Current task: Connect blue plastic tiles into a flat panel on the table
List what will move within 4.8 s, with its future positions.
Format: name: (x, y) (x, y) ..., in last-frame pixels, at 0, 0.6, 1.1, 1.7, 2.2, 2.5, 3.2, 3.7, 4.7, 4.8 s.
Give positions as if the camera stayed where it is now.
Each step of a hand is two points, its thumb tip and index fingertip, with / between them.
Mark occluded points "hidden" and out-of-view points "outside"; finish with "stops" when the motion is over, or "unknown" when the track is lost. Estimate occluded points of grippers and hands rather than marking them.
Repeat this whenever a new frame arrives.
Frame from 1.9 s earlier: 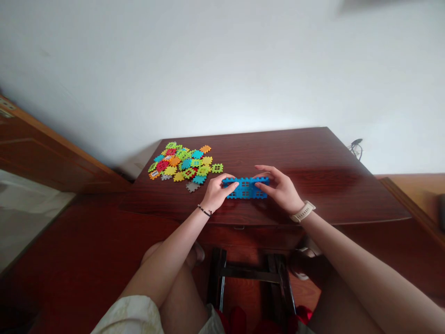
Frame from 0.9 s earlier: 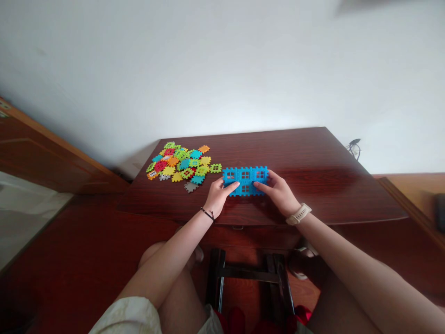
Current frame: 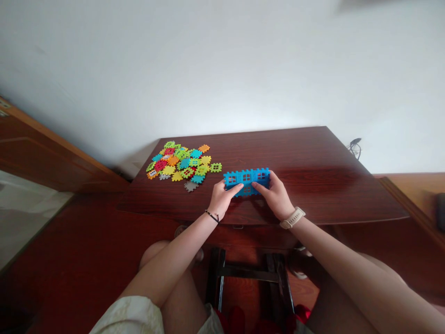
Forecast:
left hand: (244, 184)/(242, 181) (240, 182)/(238, 183) (237, 181)/(233, 183) (238, 181)/(235, 185) (238, 181)/(234, 185) (238, 181)/(234, 184) (240, 183)/(236, 183) (242, 184)/(239, 182) (237, 180)/(236, 176) (237, 181)/(236, 176)

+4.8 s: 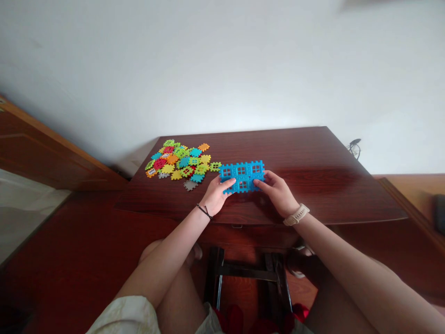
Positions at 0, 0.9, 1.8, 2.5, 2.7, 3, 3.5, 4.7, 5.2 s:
blue tile panel: (243, 177) (246, 177) (248, 176) (249, 180) (248, 181) (249, 181) (247, 177) (249, 182) (249, 188)
left hand: (238, 180)/(237, 176) (244, 185)/(242, 181) (244, 186)/(240, 187) (241, 182)/(238, 180) stops

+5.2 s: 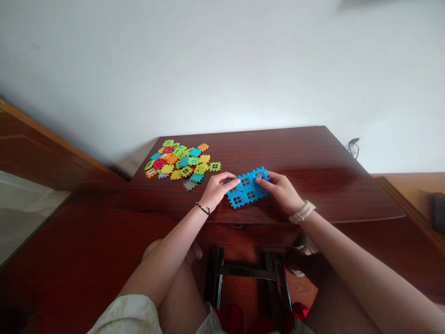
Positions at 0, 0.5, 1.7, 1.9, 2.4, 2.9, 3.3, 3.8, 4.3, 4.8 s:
blue tile panel: (248, 187) (244, 171) (252, 169) (249, 169) (244, 174) (244, 178) (243, 177) (256, 167) (293, 159) (316, 156)
left hand: (240, 180)/(238, 180) (235, 177)/(229, 175) (240, 180)/(236, 177) (239, 179)/(235, 175) (233, 178)/(228, 170) (227, 176)/(225, 168) (223, 177)/(225, 173) (221, 179)/(224, 175) stops
right hand: (256, 179)/(255, 179) (258, 176)/(258, 177) (258, 176)/(257, 174) (256, 179)/(255, 176) (263, 177)/(267, 170) (268, 180)/(266, 175) (244, 194)/(239, 182) (249, 187)/(250, 173) (282, 171)/(286, 163) (302, 165)/(308, 159)

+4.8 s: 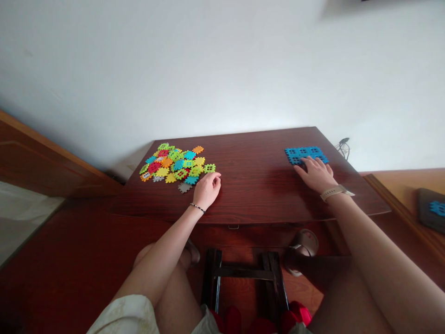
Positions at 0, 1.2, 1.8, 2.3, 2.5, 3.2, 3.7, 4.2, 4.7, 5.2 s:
lime green window tile: (209, 168) (209, 168) (209, 168) (209, 168) (209, 168) (217, 170) (224, 182) (227, 183) (238, 189) (245, 186)
left hand: (218, 180)/(222, 177) (227, 189)/(230, 185) (230, 191)/(231, 183) (230, 191)/(231, 184) (230, 190)/(230, 182) (223, 183)/(222, 174) (226, 187)/(228, 176) (225, 189)/(231, 173) (237, 189)/(235, 173) (240, 193)/(243, 181)
right hand: (295, 165)/(300, 159) (251, 192)/(250, 178) unknown

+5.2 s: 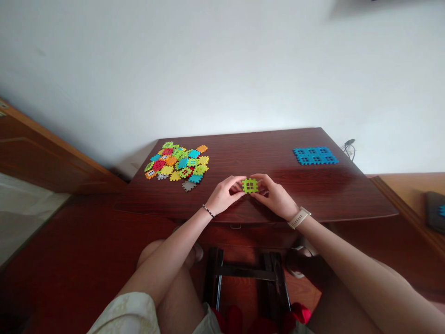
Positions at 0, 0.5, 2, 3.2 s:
left hand: (244, 193)/(247, 180) (240, 191)/(243, 182) (238, 189)/(239, 186) (239, 188)/(240, 186)

